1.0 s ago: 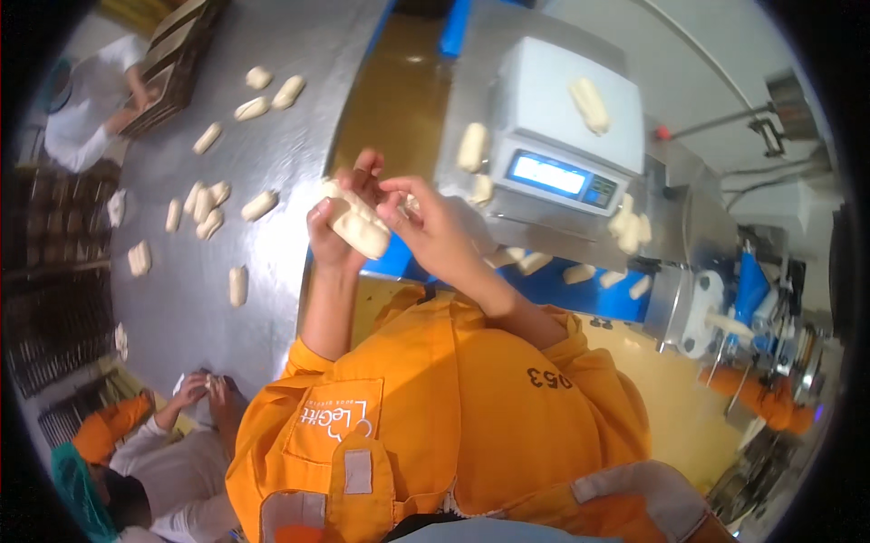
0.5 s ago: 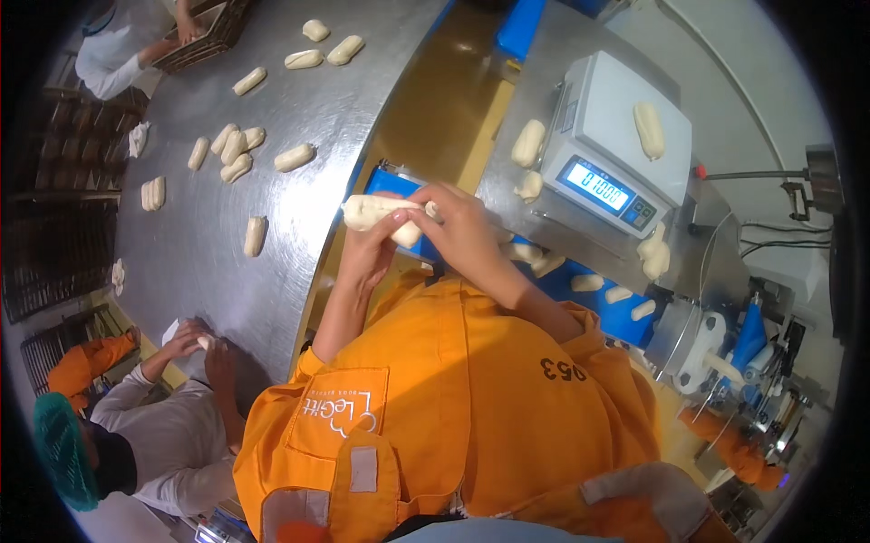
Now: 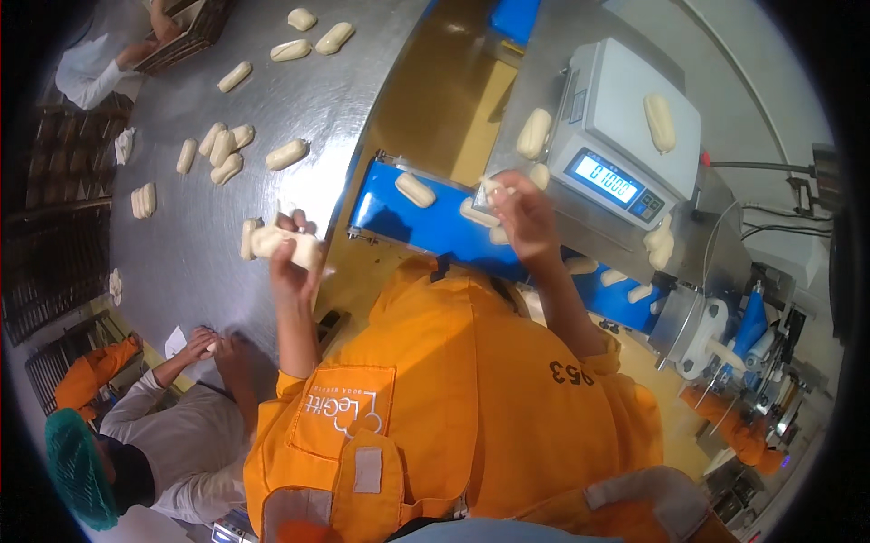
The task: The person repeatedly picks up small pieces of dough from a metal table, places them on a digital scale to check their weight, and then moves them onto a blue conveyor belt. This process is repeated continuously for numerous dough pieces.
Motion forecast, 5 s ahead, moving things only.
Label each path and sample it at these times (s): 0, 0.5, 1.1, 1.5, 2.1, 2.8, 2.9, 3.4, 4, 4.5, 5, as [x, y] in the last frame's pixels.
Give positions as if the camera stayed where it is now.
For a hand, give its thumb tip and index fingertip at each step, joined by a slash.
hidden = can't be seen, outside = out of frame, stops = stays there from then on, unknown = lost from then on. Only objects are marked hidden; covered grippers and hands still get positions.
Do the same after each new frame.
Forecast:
pale dough roll: [285, 246] [262, 196] [262, 196] [262, 196] hidden hidden hidden hidden hidden hidden hidden
pale dough roll: [659, 122] [659, 122] [663, 133] [210, 107] hidden hidden hidden hidden hidden hidden hidden
pale dough roll: [415, 190] [392, 179] [632, 239] [653, 101] [652, 87] [214, 99] hidden hidden hidden hidden hidden
pale dough roll: [478, 213] [478, 213] [478, 213] [478, 213] [453, 255] [623, 71] [623, 71] [623, 70] [252, 73] hidden hidden
pale dough roll: hidden [509, 234] [509, 234] [509, 234] [509, 234] [509, 234] [399, 199] [487, 262] [662, 109] [662, 109] [624, 78]
pale dough roll: hidden hidden [540, 236] [540, 236] [540, 236] [540, 236] [540, 236] [540, 236] [540, 236] [406, 193] [629, 173]
left hand: [286, 240]/[288, 222] [340, 159]/[307, 126] [651, 132]/[669, 125] [212, 119]/[196, 92] [613, 87]/[656, 91] [218, 113]/[214, 77] [216, 127]/[202, 84] [627, 70]/[660, 77] [250, 83]/[258, 54] [525, 73]/[575, 50] [603, 87]/[615, 62]
right hand: [497, 187]/[488, 189] [404, 188]/[408, 179] [629, 239]/[662, 226] [434, 237]/[427, 213] [474, 271]/[486, 241] [431, 234]/[426, 220] [415, 215]/[413, 203] [514, 273]/[523, 254] [516, 237]/[510, 214] [414, 206]/[419, 197] [655, 215]/[682, 201]

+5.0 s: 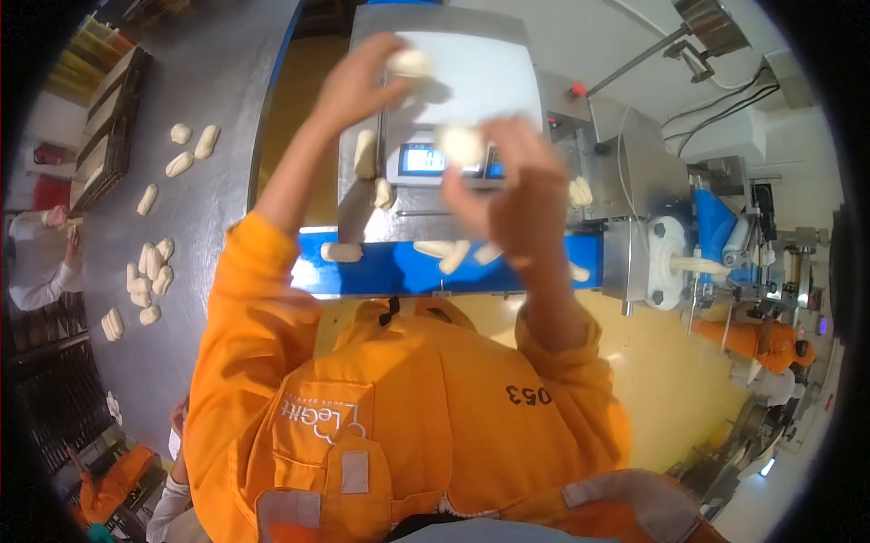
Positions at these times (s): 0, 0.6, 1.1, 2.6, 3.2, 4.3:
pale dough roll: [411, 62] [137, 275] hidden hidden hidden hidden
pale dough roll: [459, 145] [451, 61] [444, 52] hidden hidden hidden
pale dough roll: [341, 252] [341, 252] [319, 253] hidden [150, 256] hidden
pale dough roll: [435, 248] [435, 248] [435, 248] [430, 286] [467, 75] [322, 162]
pale dough roll: [454, 257] [454, 257] [454, 257] [454, 257] [365, 256] [454, 77]
left hand: [400, 82]/[403, 53] [169, 263]/[145, 246] [461, 74]/[458, 36] [474, 66]/[461, 34] [149, 263]/[130, 243] [274, 165]/[314, 130]
right hand: [454, 171]/[475, 141] [347, 282]/[343, 268] [317, 271]/[320, 255] [429, 287]/[432, 261] [357, 281]/[350, 272] [388, 165]/[390, 141]

